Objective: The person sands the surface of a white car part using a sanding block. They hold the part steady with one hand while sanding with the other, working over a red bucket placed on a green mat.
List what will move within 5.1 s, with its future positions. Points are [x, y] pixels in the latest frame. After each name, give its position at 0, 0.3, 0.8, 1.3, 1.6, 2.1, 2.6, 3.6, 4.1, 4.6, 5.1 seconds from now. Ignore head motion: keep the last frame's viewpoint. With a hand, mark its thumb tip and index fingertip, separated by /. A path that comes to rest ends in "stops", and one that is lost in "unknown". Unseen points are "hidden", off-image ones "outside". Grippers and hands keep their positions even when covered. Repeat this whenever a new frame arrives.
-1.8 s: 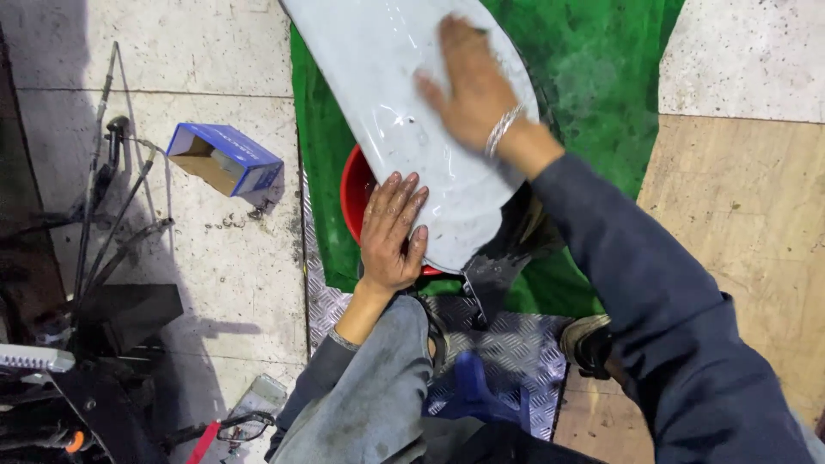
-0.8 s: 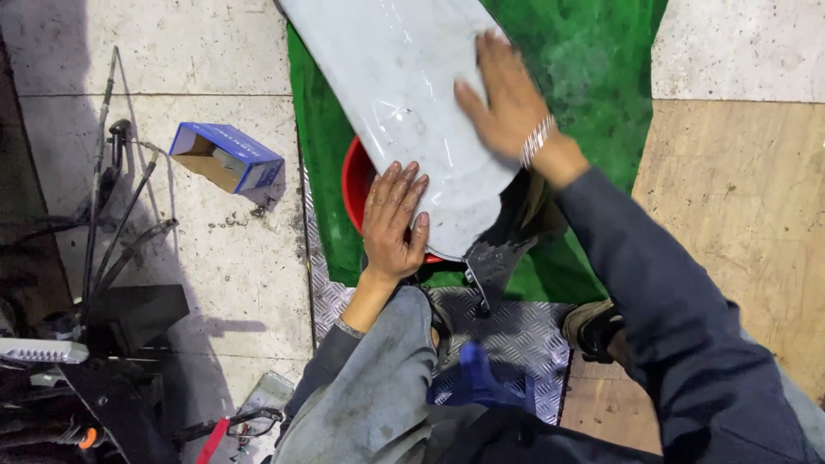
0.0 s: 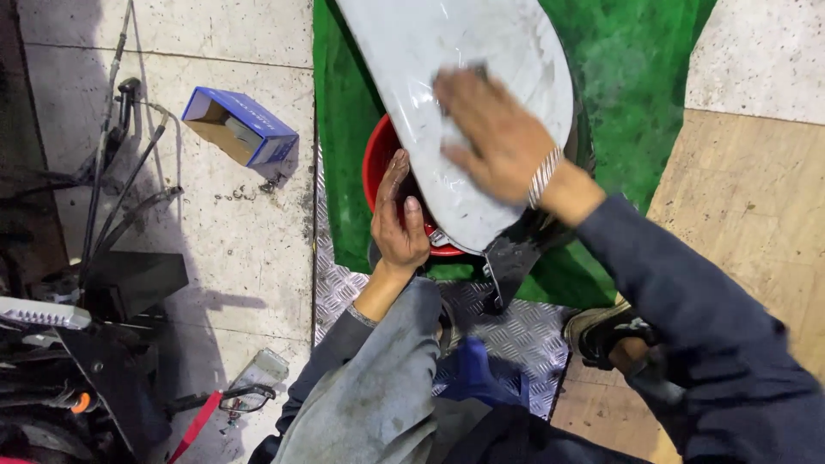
white and black vehicle body panel: [470, 106] [476, 103] [476, 103] [487, 139] [502, 141] [492, 110] [483, 82] [480, 109] [478, 116] [480, 124] [487, 126]
dark sanding block: [464, 82] [431, 108] [477, 183] [544, 192] [555, 190] [571, 169] [568, 155] [567, 164] stops
left hand: [411, 198]/[405, 164] [402, 194]/[399, 159] [398, 172]/[401, 152] [404, 133]/[409, 147] [453, 186]/[460, 197] [526, 168]/[553, 143] [533, 159]/[550, 137] [449, 242]/[460, 214] [415, 142]/[410, 154] [456, 186]/[460, 196] [497, 214]/[520, 167]
right hand: [442, 151]/[434, 88] [408, 188]/[394, 123] [456, 255]/[450, 196] [512, 230]/[532, 181] [518, 226]/[545, 178] [523, 200]/[571, 159] [518, 190]/[565, 145] [514, 197]/[565, 153] stops

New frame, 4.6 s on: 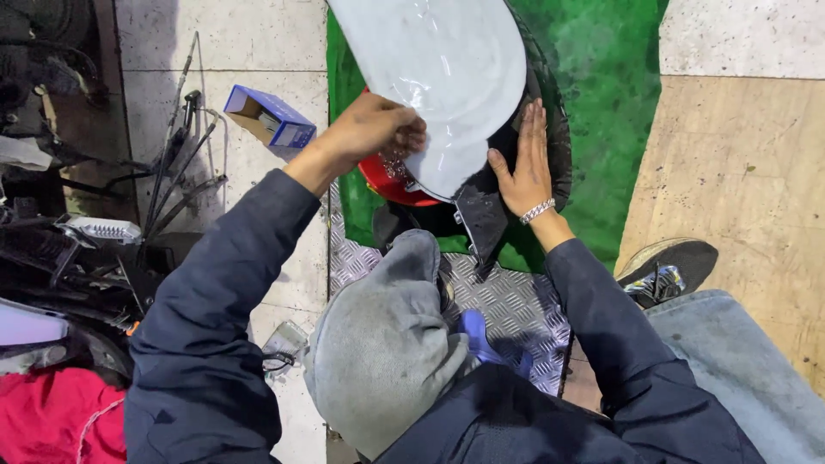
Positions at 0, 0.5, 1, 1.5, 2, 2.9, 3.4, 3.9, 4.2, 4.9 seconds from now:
white and black vehicle body panel: [449, 82] [448, 78] [447, 57] [450, 59] [436, 45] [408, 37] [411, 40] [409, 46] [410, 47] [418, 52]
dark sanding block: [530, 119] [530, 115] [532, 106] [533, 111] [499, 121] [476, 19] [490, 34] [490, 28] [485, 23] [459, 44]
left hand: [411, 113]/[422, 129] [457, 146]/[480, 110] [493, 102]/[519, 85] [439, 55]/[396, 22] [462, 17]/outside [408, 116]/[384, 77] [409, 116]/[387, 79] [411, 117]/[388, 80] [410, 118]/[387, 80] [414, 119]/[393, 84]
right hand: [487, 149]/[528, 105] [489, 149]/[530, 105] [491, 142]/[531, 98] [493, 145]/[533, 103] [465, 166]/[491, 111] [450, 48]/[471, 6] [472, 65]/[485, 26] [472, 55]/[484, 20] [469, 52]/[481, 14] [432, 83]/[446, 34]

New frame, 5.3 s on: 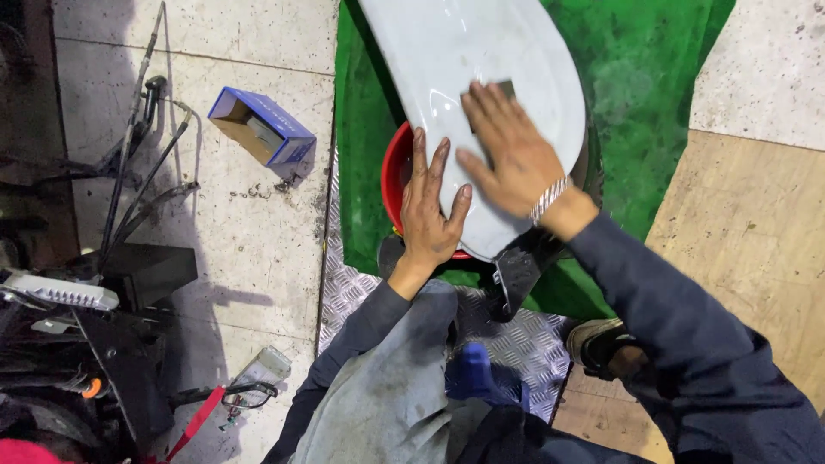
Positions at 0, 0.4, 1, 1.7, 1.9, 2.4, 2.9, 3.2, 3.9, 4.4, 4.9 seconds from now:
white and black vehicle body panel: [482, 110] [484, 111] [494, 115] [499, 123] [498, 118] [495, 124] [494, 128] [487, 126] [486, 124] [482, 127] [494, 132]
dark sanding block: [490, 104] [490, 108] [447, 127] [412, 45] [428, 118] [448, 123] [484, 118] [503, 118] [568, 101] [581, 106] [537, 99]
left hand: [469, 186]/[446, 141] [471, 186]/[413, 142] [483, 238]/[439, 181] [492, 231]/[437, 176] [484, 237]/[454, 216] [484, 233]/[433, 177] [490, 224]/[427, 170] [484, 224]/[424, 169] [495, 223]/[433, 162] [486, 221]/[425, 165] [488, 240]/[430, 165]
right hand: [457, 152]/[465, 92] [463, 156]/[468, 97] [425, 191]/[418, 130] [393, 95]/[396, 42] [408, 182]/[404, 122] [427, 183]/[427, 126] [462, 163]/[466, 108] [463, 165]/[488, 100] [534, 126]/[563, 88] [557, 128]/[579, 95] [500, 135]/[528, 83]

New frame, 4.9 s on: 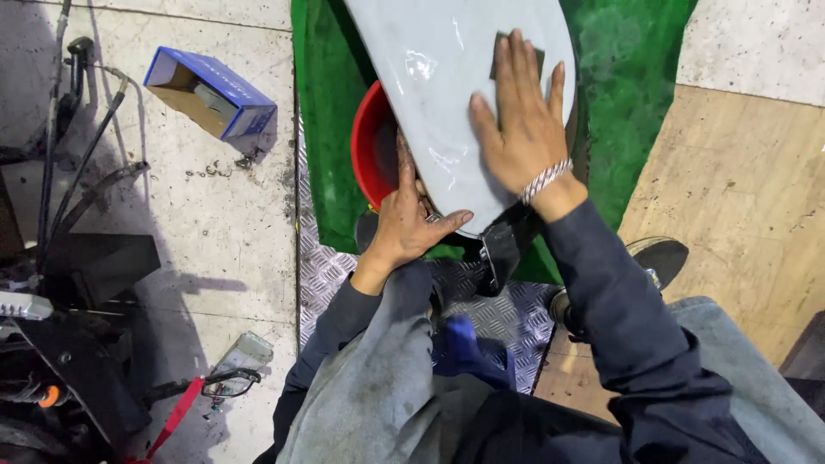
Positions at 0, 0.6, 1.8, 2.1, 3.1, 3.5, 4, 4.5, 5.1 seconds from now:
white and black vehicle body panel: [469, 97] [473, 97] [480, 88] [482, 82] [487, 95] [485, 97] [491, 107] [488, 104] [491, 118]
dark sanding block: [517, 58] [453, 119] [423, 134] [410, 95] [457, 167] [477, 194] [504, 176] [470, 173] [545, 168]
left hand: [464, 216]/[400, 135] [455, 222]/[402, 137] [463, 225]/[425, 156] [464, 228]/[434, 183] [458, 228]/[415, 140] [464, 232]/[418, 141] [470, 228]/[419, 140] [464, 230]/[414, 139] [460, 235]/[427, 144]
right hand: [476, 100]/[506, 39] [429, 192]/[429, 119] [405, 195]/[398, 138] [390, 157]/[387, 99] [433, 241]/[421, 183] [443, 264]/[445, 205] [459, 220]/[481, 167] [427, 229]/[436, 173] [499, 219]/[537, 163]

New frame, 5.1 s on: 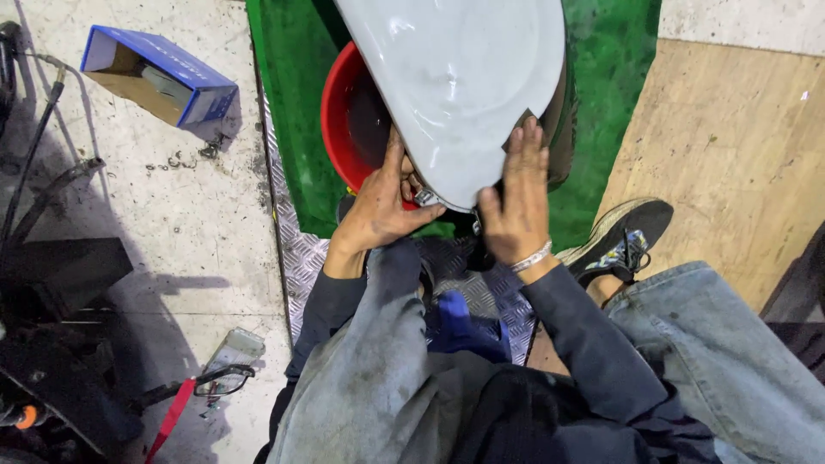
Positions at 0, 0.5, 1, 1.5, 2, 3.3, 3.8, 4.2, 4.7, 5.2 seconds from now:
white and black vehicle body panel: [464, 85] [465, 94] [466, 89] [457, 75] [450, 65] [449, 65] [449, 61] [445, 58] stops
dark sanding block: [525, 134] [485, 179] [501, 151] [500, 87] [537, 40] [529, 63] [506, 45] [511, 29] [484, 26] outside
left hand: [443, 214]/[399, 119] [449, 207]/[413, 113] [448, 203]/[416, 122] [446, 203]/[417, 128] [445, 205]/[412, 123] [445, 209]/[415, 127] [445, 210]/[419, 127] stops
right hand: [481, 192]/[516, 129] [427, 219]/[469, 172] [444, 194]/[490, 147] [442, 153]/[477, 80] [504, 77]/[524, 22] [484, 106]/[519, 43] [456, 100]/[487, 24] [459, 73]/[497, 7] [435, 87]/[465, 6] [423, 8]/outside

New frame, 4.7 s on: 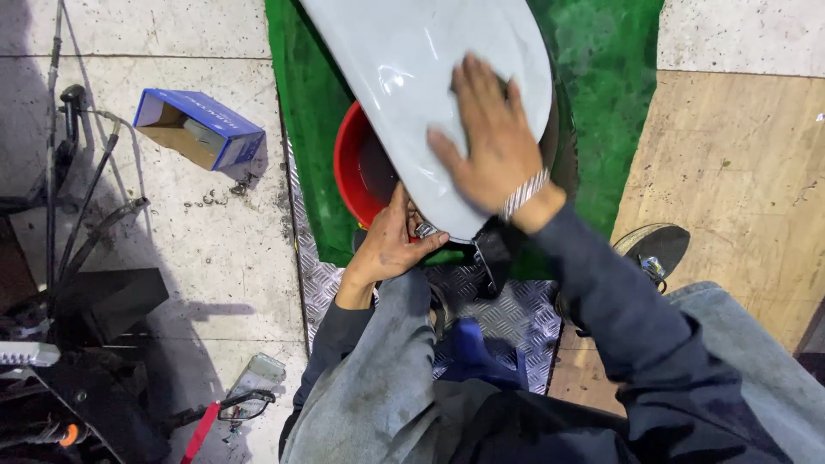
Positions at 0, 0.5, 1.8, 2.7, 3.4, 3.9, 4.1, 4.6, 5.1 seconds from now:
white and black vehicle body panel: [445, 103] [440, 104] [438, 96] [433, 94] stops
dark sanding block: [476, 80] [461, 19] hidden outside outside outside [451, 6] [450, 48] [455, 99]
left hand: [445, 243]/[423, 169] [446, 240]/[424, 172] [449, 243]/[425, 171] [448, 244]/[425, 174] [451, 247]/[427, 179] [451, 247]/[428, 174] [451, 247]/[428, 178] [451, 246]/[428, 181] [451, 246]/[430, 200]
right hand: [433, 134]/[459, 64] [422, 66]/[444, 4] outside [413, 3]/outside [404, 23]/outside outside [403, 53]/outside [415, 111]/[432, 34] [410, 172]/[432, 93]

